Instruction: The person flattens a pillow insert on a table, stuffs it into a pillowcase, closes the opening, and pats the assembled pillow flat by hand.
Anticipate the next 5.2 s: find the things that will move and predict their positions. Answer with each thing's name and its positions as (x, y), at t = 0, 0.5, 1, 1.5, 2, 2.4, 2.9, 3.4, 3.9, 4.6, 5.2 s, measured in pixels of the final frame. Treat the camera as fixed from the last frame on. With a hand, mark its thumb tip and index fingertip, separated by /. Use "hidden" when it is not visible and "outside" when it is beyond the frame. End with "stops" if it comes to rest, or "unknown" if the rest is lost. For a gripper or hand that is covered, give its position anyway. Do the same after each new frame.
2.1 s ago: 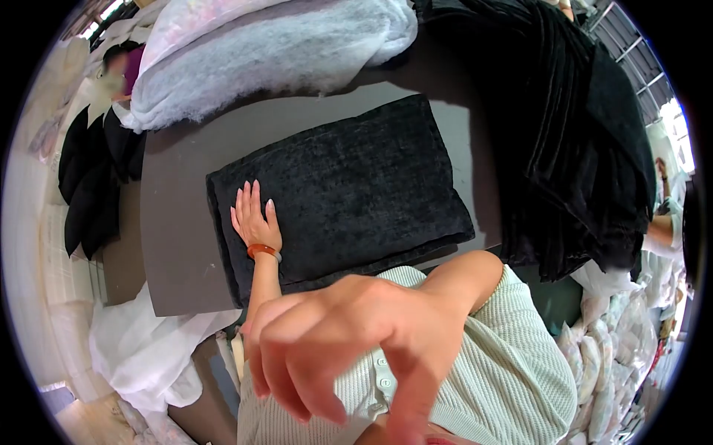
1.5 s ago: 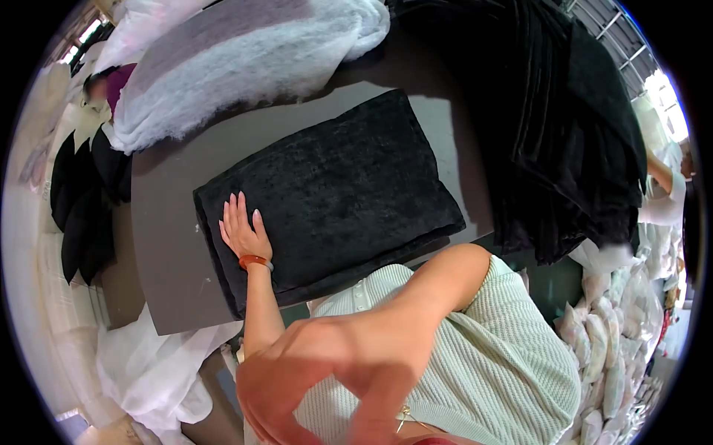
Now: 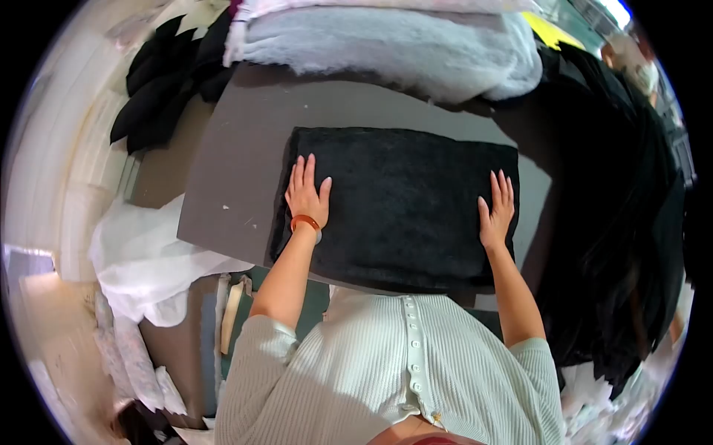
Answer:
stuffed black pillow: (399, 207) (404, 205) (410, 202) (433, 299) outside outside hidden hidden hidden hidden hidden
white pillow insert with foam scraps: hidden hidden hidden (414, 441) (414, 441) (414, 441) (414, 441) (414, 441) (414, 441) outside (443, 425)
left hand: (328, 180)/(310, 157) (303, 198)/(285, 195) (300, 199)/(286, 197) (357, 229)/(349, 215) (497, 415)/(517, 410) (493, 384)/(504, 373) (472, 351)/(474, 341) (484, 324)/(482, 320) (445, 338)/(442, 334) (431, 379)/(427, 372) (430, 407)/(432, 403)
right hand: (480, 199)/(493, 175) (492, 209)/(514, 202) (500, 219)/(524, 220) (476, 388)/(478, 377) outside outside (554, 401)/(549, 399) (425, 429)/(423, 425) (390, 427)/(389, 425) (436, 440)/outside outside

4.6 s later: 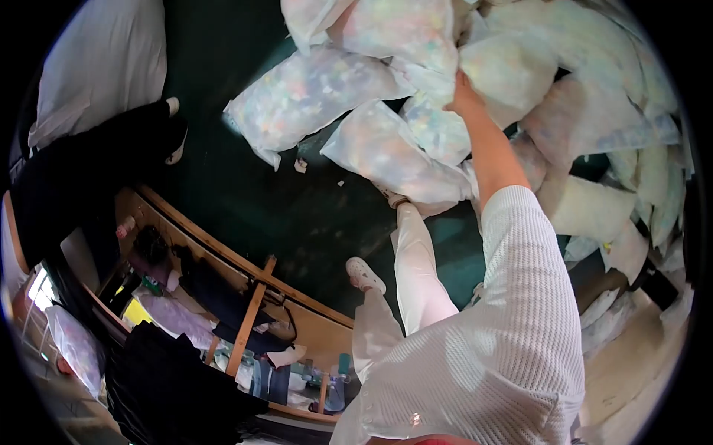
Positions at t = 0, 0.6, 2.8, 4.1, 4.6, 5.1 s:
white pillow insert with foam scraps: (490, 83) (402, 233) outside outside stops
black velvet pillowcase: hidden hidden (141, 395) (309, 425) (305, 396) (286, 426)
left hand: (355, 387)/(354, 386) (373, 379)/(370, 373) outside outside (354, 437)/(351, 436) outside
right hand: (448, 97)/(457, 69) (454, 253)/(451, 234) (109, 437)/(96, 414) outside (263, 425)/(257, 413) outside

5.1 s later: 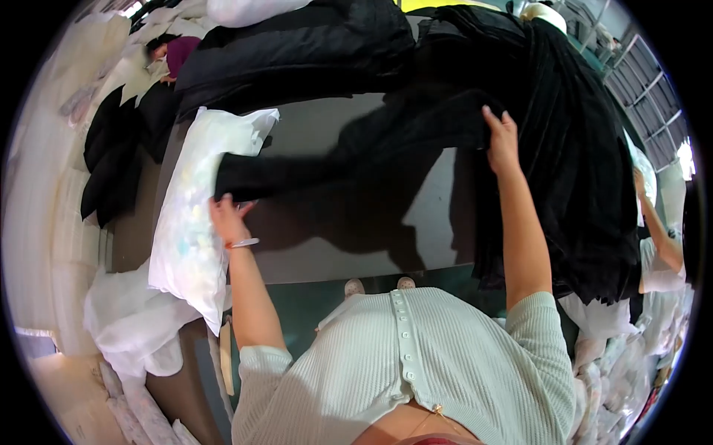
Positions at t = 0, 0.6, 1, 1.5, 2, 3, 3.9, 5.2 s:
black velvet pillowcase: (356, 150) (367, 209) (356, 204) stops
black velvet pillowcase: hidden hidden (591, 167) (591, 164) (586, 178) (627, 216) (646, 112) (309, 155)
left hand: (230, 197)/(228, 193) (259, 243)/(247, 235) (252, 229)/(252, 203) (281, 229)/(276, 210) (348, 211)/(351, 193) (530, 137)/(556, 164) (470, 116)/(480, 94) (157, 196)/(139, 174)
right hand: (483, 113)/(478, 112) (472, 237)/(481, 218) (490, 236)/(495, 218) (629, 209)/(638, 190) (589, 212)/(597, 177) (640, 360)/(657, 327) unknown

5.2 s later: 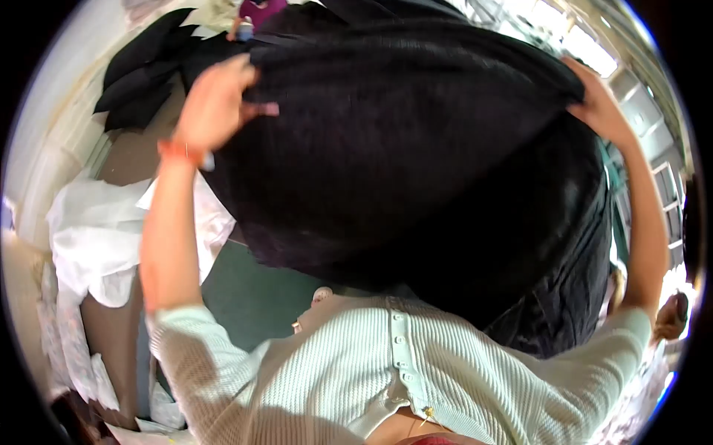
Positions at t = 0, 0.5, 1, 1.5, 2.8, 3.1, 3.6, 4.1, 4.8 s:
black velvet pillowcase: (401, 150) (459, 124) (412, 193) (394, 222) (390, 218) (390, 218) (389, 220) (408, 217) (380, 218)
left hand: (250, 104)/(250, 72) (313, 138)/(318, 133) (312, 222)/(316, 219) (299, 216)/(294, 208) (296, 215)/(269, 203) (292, 213)/(267, 203) (286, 210)/(258, 202) (382, 228)/(384, 221) (308, 191)/(290, 181)
right hand: (587, 108)/(570, 69) (555, 210)/(553, 189) (495, 257)/(490, 238) (486, 248)/(496, 239) (480, 246)/(487, 239) (451, 254)/(451, 244) (482, 249)/(495, 256) (482, 254)/(500, 253) (437, 296)/(414, 295)

